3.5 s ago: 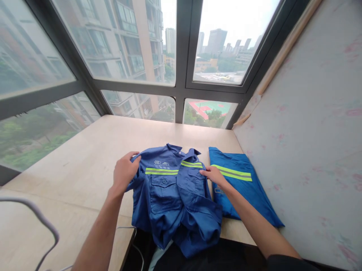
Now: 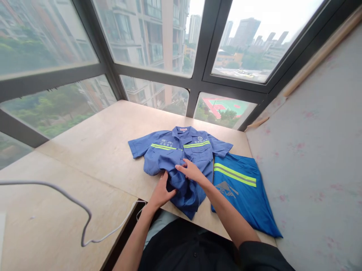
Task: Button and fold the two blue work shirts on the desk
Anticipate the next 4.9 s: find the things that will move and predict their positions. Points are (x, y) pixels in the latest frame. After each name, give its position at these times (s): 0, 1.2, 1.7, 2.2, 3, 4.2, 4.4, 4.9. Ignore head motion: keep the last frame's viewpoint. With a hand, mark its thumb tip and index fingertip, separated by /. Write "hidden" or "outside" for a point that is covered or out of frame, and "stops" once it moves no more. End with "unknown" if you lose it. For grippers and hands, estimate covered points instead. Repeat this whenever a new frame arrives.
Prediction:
left hand: (175, 189)/(169, 169) (167, 195)/(161, 177) (185, 185)/(181, 173) (180, 175)/(182, 174) (153, 210)/(149, 198) (169, 163)/(165, 156) (171, 163)/(168, 157) (168, 198)/(178, 187)
right hand: (176, 168)/(179, 161) (191, 169)/(192, 169) unknown

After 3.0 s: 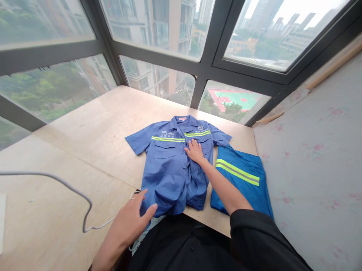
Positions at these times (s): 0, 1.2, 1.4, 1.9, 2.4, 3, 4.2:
blue button-up work shirt with reflective stripes: (178, 158) (182, 150) (180, 151) (180, 150) (183, 152) (184, 154) (182, 155)
left hand: (151, 204)/(147, 191) (169, 155)/(165, 148) (171, 156)/(168, 149) (167, 191)/(178, 180) (158, 169)/(161, 164) (173, 199)/(184, 181) (166, 188)/(169, 179)
right hand: (185, 149)/(189, 142) (203, 159)/(203, 149) (187, 171)/(185, 155) (192, 192)/(189, 174) (217, 172)/(212, 165) (287, 160)/(288, 173) (187, 193)/(186, 187)

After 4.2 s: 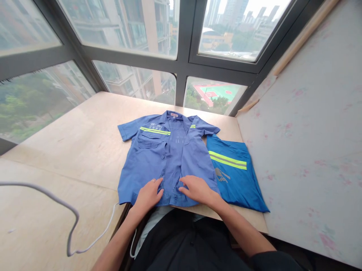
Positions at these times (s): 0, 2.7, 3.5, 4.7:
left hand: (160, 189)/(162, 179) (182, 128)/(179, 128) (171, 169)/(171, 160) (154, 196)/(157, 191)
right hand: (180, 189)/(179, 183) (207, 153)/(205, 154) (193, 160)/(189, 156) (173, 171)/(170, 173)

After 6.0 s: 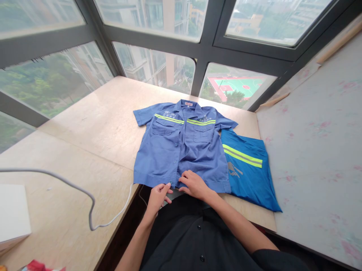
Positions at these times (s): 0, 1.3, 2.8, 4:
left hand: (171, 183)/(170, 191) (187, 171)/(183, 179) stops
right hand: (180, 189)/(180, 183) (198, 165)/(196, 165) (193, 166)/(190, 166) (192, 168)/(187, 167)

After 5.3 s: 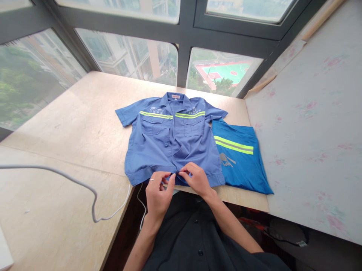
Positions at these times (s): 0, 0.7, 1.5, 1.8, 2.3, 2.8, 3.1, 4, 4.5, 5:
left hand: (173, 176)/(171, 175) (177, 173)/(178, 175) (176, 173)/(177, 171) (177, 174)/(175, 175) (177, 175)/(176, 179) (177, 176)/(175, 180) (178, 177)/(177, 182) (145, 175)/(137, 170) (132, 173)/(126, 172) (111, 175)/(107, 170)
right hand: (180, 172)/(181, 174) (178, 173)/(177, 175) (180, 171)/(178, 175) (182, 169)/(181, 173) (183, 169)/(182, 174) (183, 168)/(183, 173) (183, 169)/(185, 173) (206, 174)/(202, 160) (213, 170)/(212, 156) (225, 164)/(224, 159)

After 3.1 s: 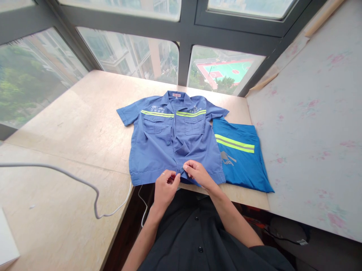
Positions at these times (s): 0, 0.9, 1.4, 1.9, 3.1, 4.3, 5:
left hand: (179, 175)/(178, 180) (147, 172)/(138, 167) (133, 171)/(127, 169) (113, 172)/(109, 168) (167, 144)/(167, 139) (169, 115)/(171, 116) (168, 151)/(171, 150)
right hand: (184, 167)/(185, 171) (207, 172)/(203, 158) (214, 168)/(213, 154) (226, 162)/(225, 157) (220, 158)/(221, 149) (182, 105)/(180, 103) (177, 143)/(169, 144)

